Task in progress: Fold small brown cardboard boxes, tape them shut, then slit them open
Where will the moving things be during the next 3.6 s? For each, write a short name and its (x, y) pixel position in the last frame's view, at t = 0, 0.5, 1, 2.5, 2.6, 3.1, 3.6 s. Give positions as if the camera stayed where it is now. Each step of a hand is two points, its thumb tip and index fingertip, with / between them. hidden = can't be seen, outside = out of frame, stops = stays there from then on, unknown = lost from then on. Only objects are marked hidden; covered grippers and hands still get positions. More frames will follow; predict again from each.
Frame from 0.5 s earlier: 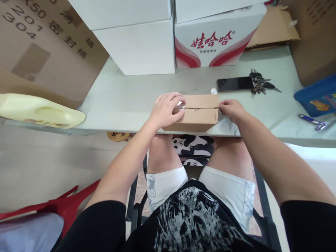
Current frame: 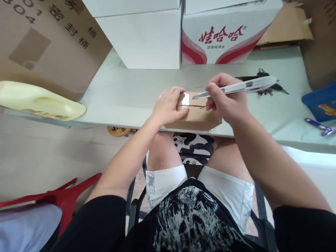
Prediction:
white utility knife: (236, 87) (212, 100) (208, 101) (268, 98) (245, 109) stops
left hand: (185, 109)/(186, 94) (184, 109)/(185, 98) (184, 109)/(185, 98) (172, 105)/(179, 89) (172, 103)/(177, 88) (173, 96)/(173, 85) (179, 111)/(168, 97)
right hand: (205, 84)/(209, 94) (193, 100)/(194, 105) (189, 102)/(191, 107) (251, 101)/(258, 95) (239, 114)/(238, 110) (226, 114)/(226, 108) (218, 131)/(211, 125)

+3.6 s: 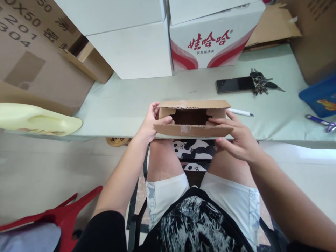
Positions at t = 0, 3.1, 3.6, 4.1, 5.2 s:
small brown cardboard box: (193, 118) hidden hidden (276, 125) (274, 19)

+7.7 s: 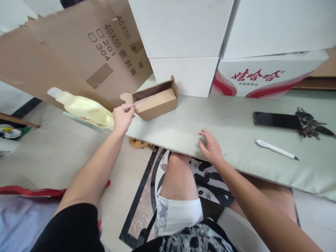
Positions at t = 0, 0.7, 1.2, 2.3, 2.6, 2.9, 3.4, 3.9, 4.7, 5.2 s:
small brown cardboard box: (153, 100) (228, 120) (234, 127) (239, 118) (240, 117) (238, 116) (235, 121) (232, 123) (231, 151) (239, 148)
left hand: (134, 108)/(137, 107) (204, 117)/(199, 112) unknown
right hand: (200, 142)/(197, 134) (262, 132)/(276, 121) (275, 131)/(266, 132) (261, 123)/(264, 105) (281, 113)/(273, 105) (265, 117)/(258, 105) (274, 125)/(269, 110) (248, 142)/(249, 126) (266, 142)/(249, 145) (267, 146)/(266, 135)

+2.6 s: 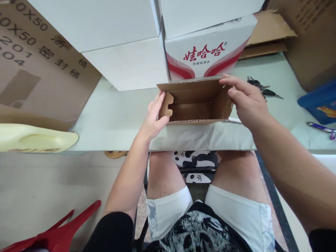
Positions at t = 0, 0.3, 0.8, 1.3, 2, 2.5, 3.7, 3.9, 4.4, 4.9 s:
small brown cardboard box: (195, 103) (194, 102) (192, 108) (192, 110) (197, 139) (201, 134) (209, 121) (209, 121) (202, 124) (200, 124)
white utility knife: (235, 120) (235, 120) (235, 120) (235, 120) (235, 120) hidden (262, 109) (303, 103) (228, 106) (217, 108)
left hand: (166, 117)/(166, 93) (170, 117)/(167, 95) (165, 109)/(158, 87) (173, 100)/(171, 99) (171, 118)/(176, 117) unknown
right hand: (224, 91)/(218, 84) (214, 97)/(207, 87) (221, 104)/(217, 90) (207, 126)/(206, 109) (221, 122)/(211, 128) (221, 126)/(219, 116) (252, 116)/(256, 118) (273, 99)/(279, 103) (207, 106)/(207, 110) (204, 115)/(199, 114)

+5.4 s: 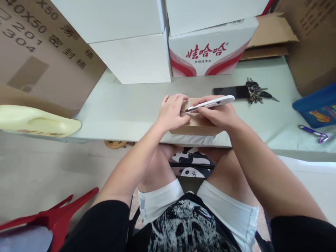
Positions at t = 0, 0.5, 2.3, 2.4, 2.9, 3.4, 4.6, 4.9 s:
small brown cardboard box: (196, 118) (196, 119) (201, 117) (201, 116) (201, 116) (196, 120) (201, 133) (206, 138)
white utility knife: (210, 104) (208, 106) hidden (287, 110) (234, 119) stops
left hand: (185, 115)/(189, 102) (185, 115)/(189, 102) (187, 114)/(189, 102) (187, 114)/(189, 102) (186, 112)/(188, 102) (160, 117)/(162, 117) (170, 150)/(162, 133) (174, 156)/(160, 128)

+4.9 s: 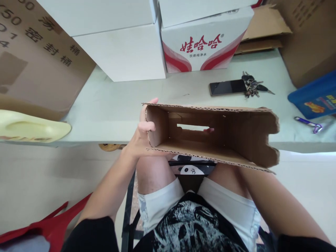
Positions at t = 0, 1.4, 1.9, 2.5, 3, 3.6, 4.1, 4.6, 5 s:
small brown cardboard box: (206, 134) hidden (203, 130) (217, 122) (312, 107) outside outside (266, 24) (271, 17)

